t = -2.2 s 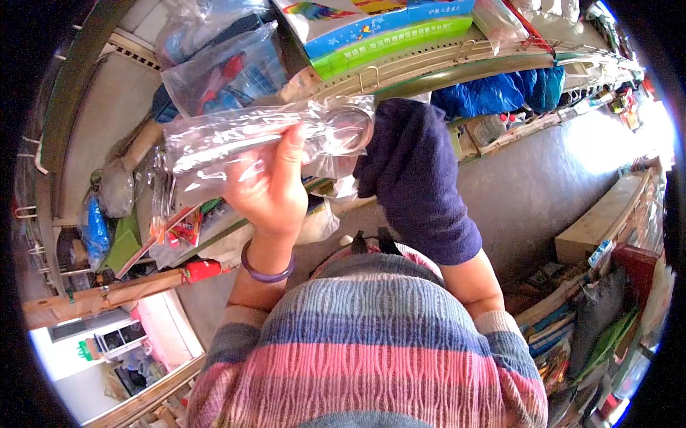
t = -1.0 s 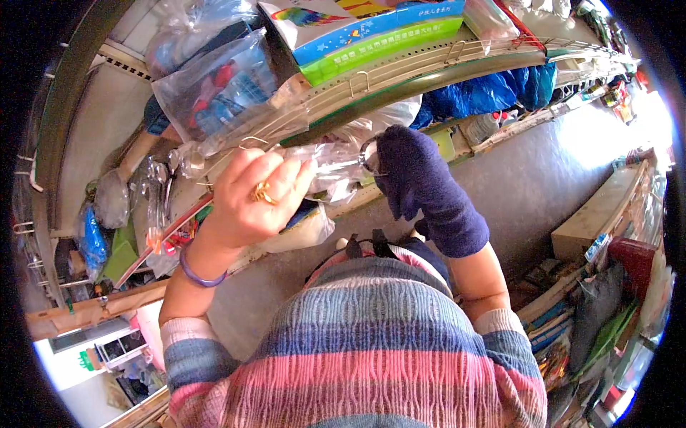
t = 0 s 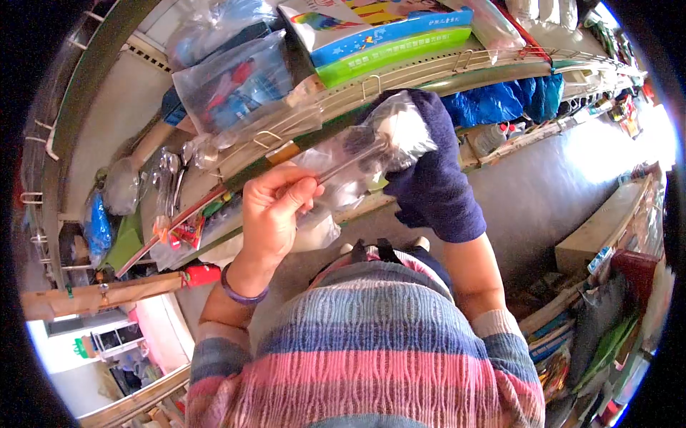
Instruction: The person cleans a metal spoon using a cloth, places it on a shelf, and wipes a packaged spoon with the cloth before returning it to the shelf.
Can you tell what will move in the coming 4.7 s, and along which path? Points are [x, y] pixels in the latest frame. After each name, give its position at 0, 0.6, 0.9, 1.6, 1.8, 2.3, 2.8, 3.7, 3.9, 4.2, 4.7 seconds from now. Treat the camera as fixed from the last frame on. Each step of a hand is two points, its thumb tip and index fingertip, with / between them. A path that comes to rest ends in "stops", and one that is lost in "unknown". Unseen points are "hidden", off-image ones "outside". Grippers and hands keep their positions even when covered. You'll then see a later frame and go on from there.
dark blue cloth: [437, 177] [410, 182] [387, 196] [312, 231] [352, 218] [378, 229] [398, 236] [415, 166] [427, 164] [429, 178] [465, 158]
metal spoon in plain clear sleeve: [359, 157] [358, 143] [356, 123] [175, 170] [154, 174] hidden hidden hidden hidden hidden hidden
packaged spoon with orange header card: [263, 118] [263, 118] [263, 118] [263, 118] [263, 118] [263, 118] [229, 95] [364, 142] [377, 116] [370, 143] [374, 154]
left hand: [309, 184]/[313, 175] [338, 180]/[336, 169] [332, 173]/[329, 166] [170, 166]/[177, 160] [158, 176]/[157, 177] [186, 152]/[182, 145] [174, 120]/[174, 120] [345, 176]/[328, 180] [311, 156]/[290, 135] [347, 168]/[339, 176] [344, 179]/[338, 197]
right hand: [384, 156]/[385, 110] [359, 165]/[368, 140] [335, 185]/[335, 161] [285, 246]/[271, 236] [318, 216]/[313, 203] [353, 228]/[336, 207] [370, 207]/[363, 204] [361, 150]/[368, 124] [378, 134]/[398, 121] [382, 132]/[391, 122] [428, 106]/[427, 95]

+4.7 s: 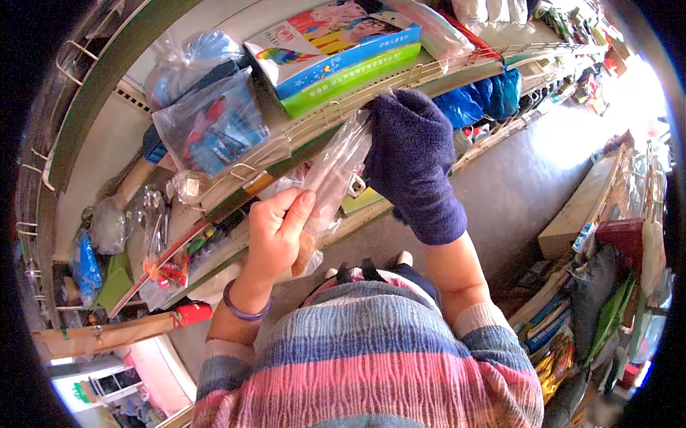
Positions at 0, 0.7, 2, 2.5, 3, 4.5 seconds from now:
dark blue cloth: [416, 160] [382, 185] [428, 151] [417, 167] [415, 168] [373, 192]
packaged spoon with orange header card: [338, 171] [336, 162] [344, 172] [339, 166] [336, 175] [325, 156]
left hand: [312, 194]/[309, 212] [316, 183]/[319, 201] [315, 201]/[310, 217] [313, 197]/[306, 218] [311, 200]/[302, 217] [313, 187]/[312, 202]
right hand: [377, 121]/[376, 111] [332, 178]/[335, 140] [386, 133]/[399, 113] [370, 147]/[374, 121] [368, 156]/[361, 132] [326, 172]/[316, 150]

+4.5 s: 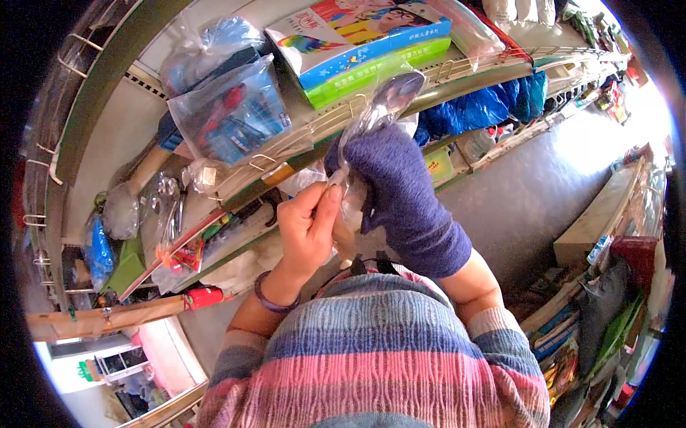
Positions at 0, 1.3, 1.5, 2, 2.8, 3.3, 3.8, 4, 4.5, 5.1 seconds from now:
dark blue cloth: [402, 198] [403, 197] [414, 186] [395, 206] [409, 192] [429, 206] [468, 190] [449, 197] [415, 211] [426, 188]
packaged spoon with orange header card: [352, 155] [342, 143] [345, 155] [348, 136] [377, 152] [343, 196] [352, 175] [345, 124] [400, 128] [385, 113]
left hand: [338, 188]/[335, 203] [311, 178]/[318, 188] [321, 187]/[324, 196] [328, 175]/[329, 190] [349, 197]/[350, 185] [308, 166]/[305, 170] [283, 155]/[285, 162] [275, 149]/[277, 149] [349, 191]/[343, 191] [350, 185]/[342, 188]
right hand: [352, 173]/[343, 150] [358, 196]/[360, 175] [360, 164]/[373, 145] [341, 202]/[339, 167] [365, 154]/[364, 122] [374, 214]/[366, 207] [414, 184]/[411, 159] [407, 171]/[410, 153] [361, 200]/[358, 181] [381, 166]/[376, 144]

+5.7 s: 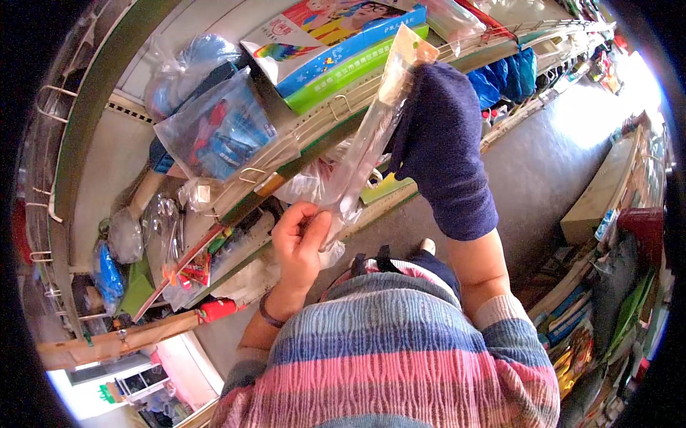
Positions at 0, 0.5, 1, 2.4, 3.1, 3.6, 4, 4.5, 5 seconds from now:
dark blue cloth: [448, 148] [383, 208] [424, 155] [387, 187] [398, 180] [406, 172] [443, 132] [415, 190] [417, 191]
packaged spoon with orange header card: [370, 134] [357, 122] [359, 142] [358, 112] [327, 155] [334, 170] [311, 196] [326, 200] [339, 222]
left hand: [323, 215]/[319, 218] [325, 207]/[326, 211] [320, 221]/[316, 226] [318, 220]/[315, 224] [328, 214]/[322, 203] [338, 209]/[331, 199] [314, 229]/[311, 219] [326, 223]/[325, 218] [320, 248]/[316, 236]
right hand: [406, 101]/[412, 90] [335, 198]/[332, 179] [371, 121]/[383, 103] [326, 165]/[328, 156] [333, 154]/[341, 139] [365, 130]/[367, 104] [386, 113]/[383, 93] [368, 169]/[371, 156] [366, 199]/[359, 155]

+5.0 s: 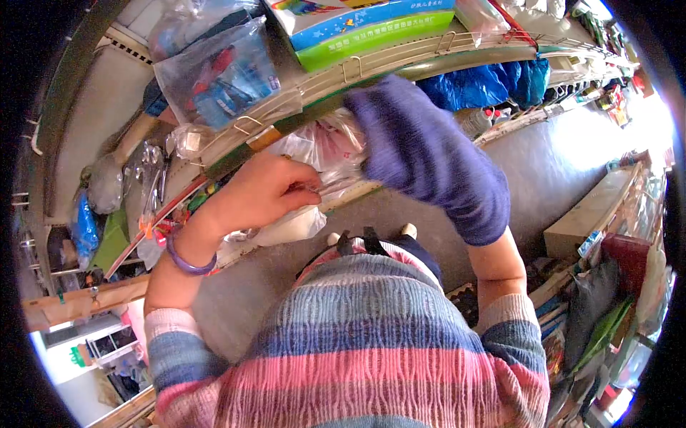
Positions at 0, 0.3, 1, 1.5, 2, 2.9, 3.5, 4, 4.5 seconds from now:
dark blue cloth: [431, 155] [407, 193] [438, 169] [457, 137] [430, 166] [422, 161] [479, 124] [420, 188] [427, 173]
packaged spoon with orange header card: [341, 177] [329, 188] [341, 190] [310, 152] [357, 151] [365, 160] [347, 166] [369, 152] [369, 161]
left hand: [314, 203]/[311, 192] [324, 210]/[324, 197] [310, 211]/[309, 201] [295, 184]/[292, 180] [351, 177]/[349, 176] [362, 180]/[357, 176] [347, 190]/[341, 187] [360, 175]/[357, 170] [353, 180]/[350, 176]
right hand: [375, 155]/[376, 108] [358, 201]/[363, 184] [393, 158]/[399, 146] [446, 108]/[450, 99] [384, 110]/[379, 91] [393, 109]/[391, 103] [444, 87]/[453, 76] [376, 164]/[371, 130] [382, 125]/[374, 119]

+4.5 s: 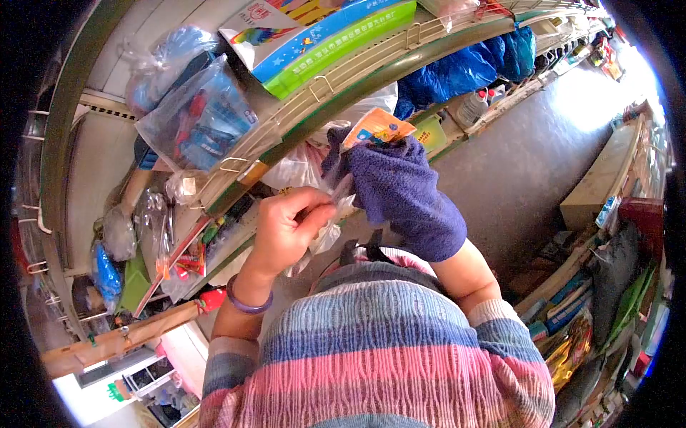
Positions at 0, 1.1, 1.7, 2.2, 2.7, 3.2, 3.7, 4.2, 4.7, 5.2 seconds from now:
dark blue cloth: [402, 193] [417, 166] [419, 159] [409, 168] [407, 173] [402, 189] [398, 168] [387, 182] [386, 189] [376, 185]
packaged spoon with orange header card: [341, 190] [328, 195] [326, 210] [311, 193] [316, 197] [309, 191] [294, 195] [304, 188] [314, 182] [285, 173]
left hand: [331, 210]/[327, 207] [313, 224]/[309, 218] [315, 230]/[311, 226] [309, 223]/[305, 222] [308, 225]/[304, 224] [304, 220]/[302, 218] [298, 214]/[300, 217] [313, 216]/[307, 208] [317, 211]/[309, 215] [296, 194]/[289, 188]
right hand: [345, 153]/[338, 147] [370, 145]/[365, 117] [386, 128]/[389, 101] [374, 145]/[373, 126] [372, 140]/[370, 127] [350, 159]/[351, 151] [353, 153]/[360, 137] [339, 155]/[342, 138] [336, 152]/[333, 139] [331, 174]/[321, 149]

